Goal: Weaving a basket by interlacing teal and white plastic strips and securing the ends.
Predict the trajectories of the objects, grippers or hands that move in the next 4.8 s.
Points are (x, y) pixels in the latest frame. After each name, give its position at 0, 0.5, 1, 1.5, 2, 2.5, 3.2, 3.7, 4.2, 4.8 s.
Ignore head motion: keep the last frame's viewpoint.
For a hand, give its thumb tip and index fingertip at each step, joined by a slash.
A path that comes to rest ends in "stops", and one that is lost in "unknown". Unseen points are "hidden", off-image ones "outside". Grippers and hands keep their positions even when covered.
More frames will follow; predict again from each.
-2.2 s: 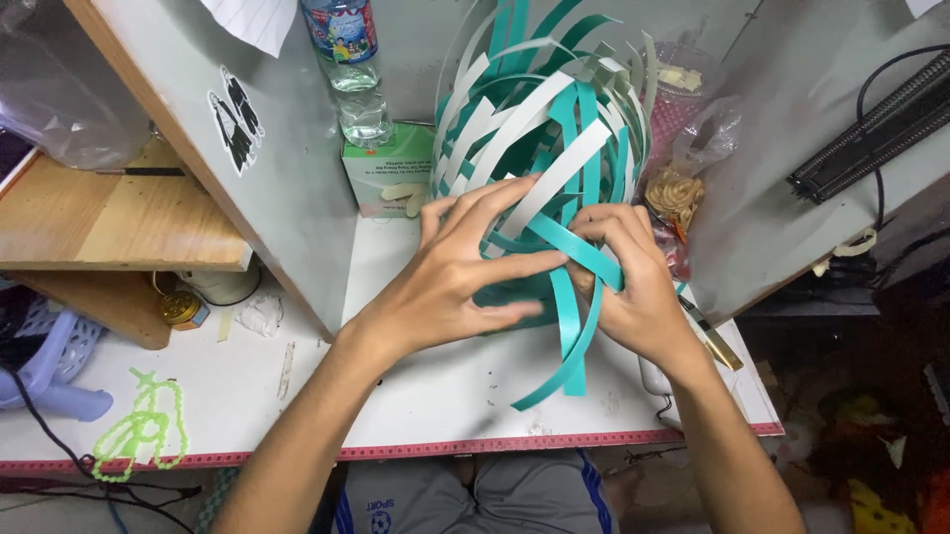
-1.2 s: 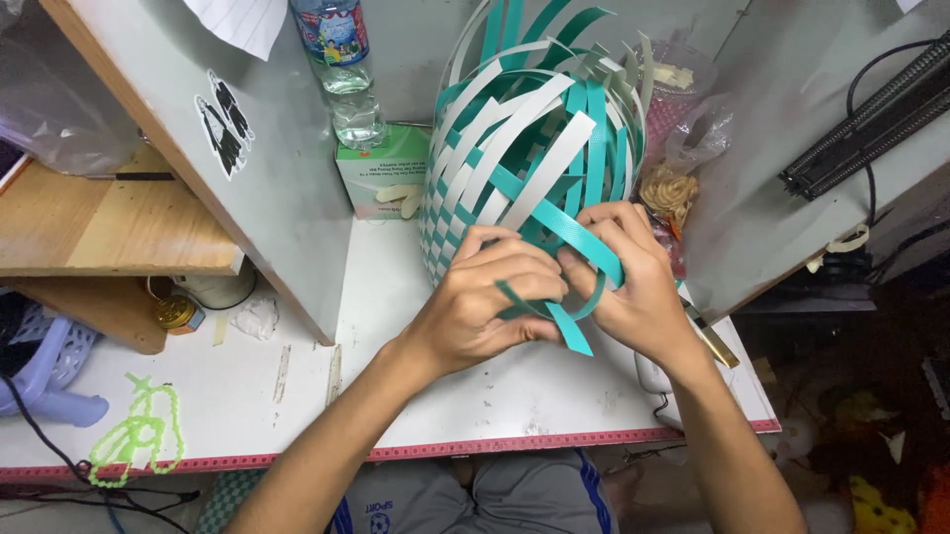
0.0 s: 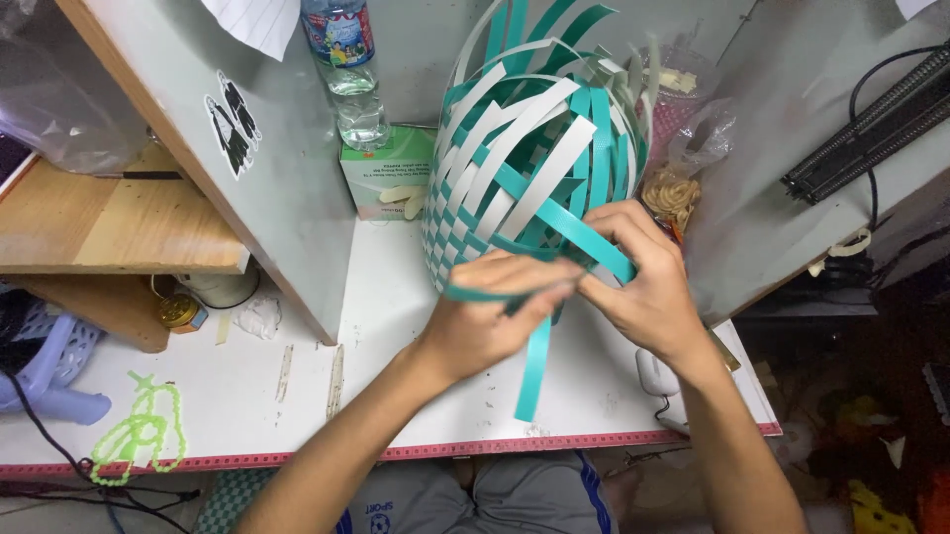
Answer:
teal and white woven basket: (530, 203) (531, 201) (523, 198) (524, 200) (520, 201) (518, 203) (517, 204) (509, 204) stops
left hand: (567, 288)/(582, 276) (537, 245)/(530, 213) (517, 235)/(507, 206) (498, 284)/(500, 280) (499, 268)/(496, 238) (500, 226)/(471, 287) (436, 242)/(482, 221) (465, 196)/(449, 155) (460, 210)/(445, 189) (443, 178)/(432, 219)
right hand: (559, 261)/(582, 247) (576, 253)/(583, 251) (574, 250)/(589, 261) (608, 246)/(597, 254) (602, 247)/(589, 259) (550, 290)/(565, 271) (558, 248)/(576, 264) (551, 251)/(569, 265) (564, 255)/(570, 269) (566, 250)/(568, 270)

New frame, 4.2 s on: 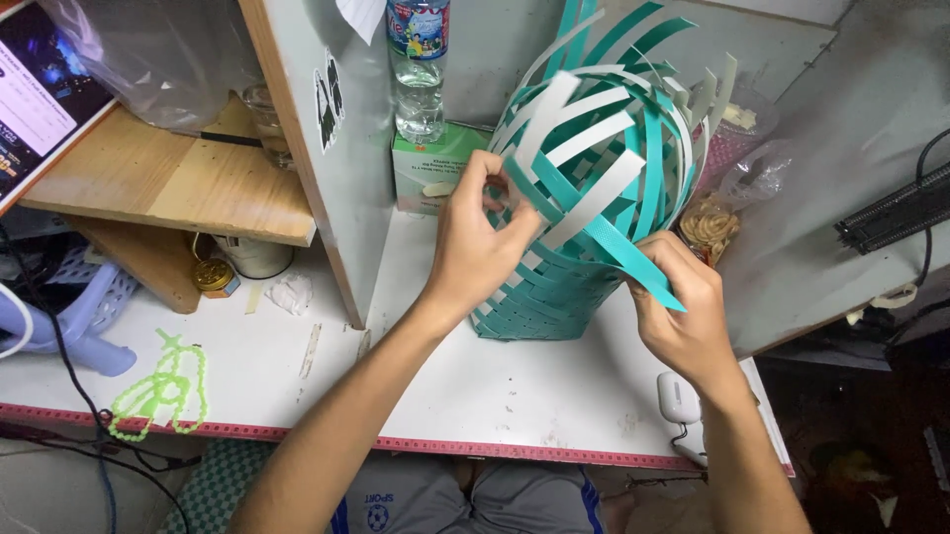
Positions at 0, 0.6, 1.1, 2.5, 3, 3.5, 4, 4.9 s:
left hand: (525, 209)/(514, 186) (520, 175)/(499, 215) (496, 180)/(522, 160) (510, 187)/(520, 178) (523, 211)/(512, 190) (513, 210)/(503, 188) (511, 206)/(501, 183) (511, 198)/(486, 177)
right hand: (626, 266)/(624, 281) (630, 261)/(622, 282) (619, 260)/(625, 281) (627, 249)/(630, 244) (664, 251)/(616, 231) (707, 241)/(732, 231) (650, 239)/(701, 219) (655, 232)/(681, 229)

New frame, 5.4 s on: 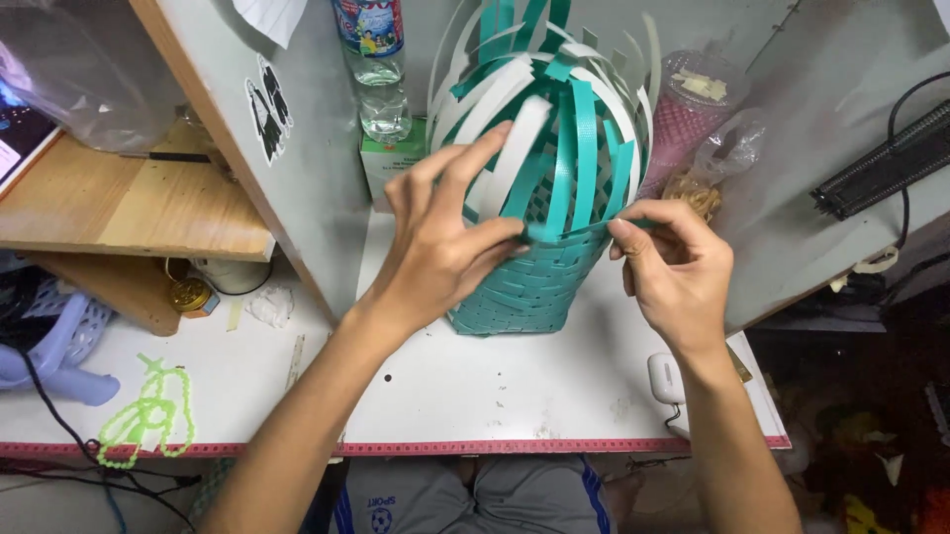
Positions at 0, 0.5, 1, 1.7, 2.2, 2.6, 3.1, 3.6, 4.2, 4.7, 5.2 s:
teal and white woven basket: (531, 200) (534, 197) (532, 195) (524, 169) (532, 180) (535, 195) (533, 192) (524, 187) stops
left hand: (536, 239)/(513, 232) (527, 229)/(515, 245) (502, 223)/(490, 225) (513, 204)/(515, 209) (525, 217)/(526, 227) (531, 240)/(528, 236) (525, 230)/(507, 242) (516, 215)/(499, 233) (514, 217)/(499, 237) stops
right hand: (616, 223)/(620, 222) (561, 263)/(563, 243) (556, 271)/(551, 247) (559, 252)/(554, 228) (538, 239)/(540, 238) (541, 243)/(540, 248) (603, 227)/(630, 197) (592, 235)/(610, 229) (594, 256)/(620, 269) (634, 212)/(653, 187) (610, 196)/(632, 173)

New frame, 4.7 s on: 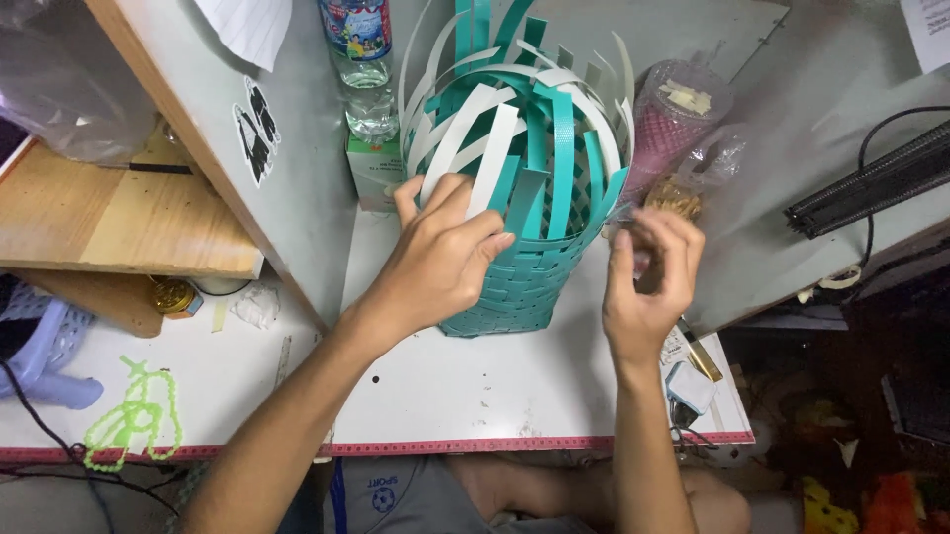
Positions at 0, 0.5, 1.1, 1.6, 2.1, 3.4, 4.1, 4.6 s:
left hand: (507, 236)/(488, 255) (507, 239)/(490, 259) (497, 232)/(484, 255) (499, 235)/(483, 256) (507, 245)/(492, 248) (466, 234)/(488, 222) (465, 242)/(488, 231) (471, 241)/(489, 223)
right hand: (624, 232)/(643, 209) (601, 215)/(623, 192) (597, 233)/(610, 220) (599, 225)/(619, 192) (612, 212)/(606, 221) (539, 231)/(536, 220) (533, 214)/(529, 229) (504, 240)/(521, 229)

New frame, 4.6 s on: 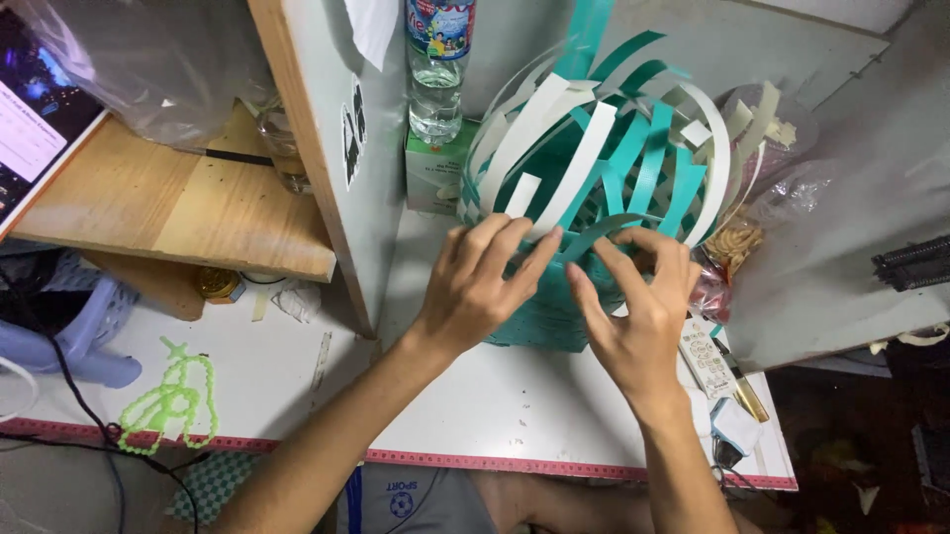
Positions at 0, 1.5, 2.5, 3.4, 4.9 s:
teal and white woven basket: (582, 215) (598, 233) (603, 224) (604, 219) (621, 224)
left hand: (537, 256)/(558, 240) (559, 275)/(530, 261) (567, 269)/(532, 265) (570, 258)/(571, 264) (581, 250)/(558, 253)
right hand: (573, 259)/(594, 249) (679, 237)/(693, 245) (579, 268)/(608, 262) (603, 260)/(600, 270) (659, 269)/(669, 237)

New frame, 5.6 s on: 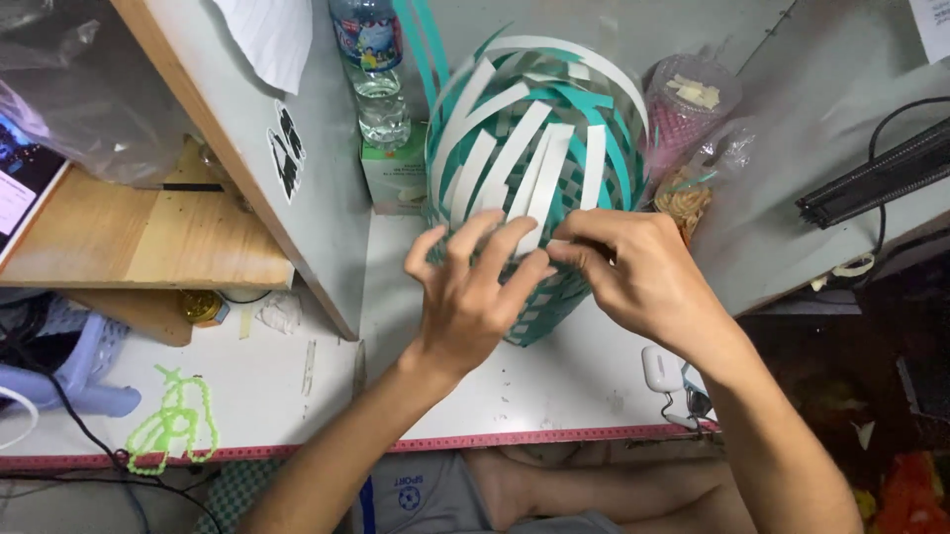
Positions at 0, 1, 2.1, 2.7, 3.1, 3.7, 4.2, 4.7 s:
teal and white woven basket: (534, 205) (522, 210) (506, 208) (510, 206) (515, 209) (510, 205) (519, 202) (523, 204)
left hand: (542, 241)/(534, 262) (518, 267)/(515, 292) (515, 287)/(503, 297) (492, 275)/(483, 289) (504, 277)/(488, 281) (512, 280)/(510, 268) (522, 281)/(496, 287) (515, 276)/(491, 290)
right hand: (553, 243)/(569, 262) (557, 249)/(542, 258) (580, 203)/(589, 201) (538, 258)/(527, 268) (545, 249)/(513, 254) (540, 232)/(525, 246) (541, 250)/(561, 269) (569, 255)/(568, 254)

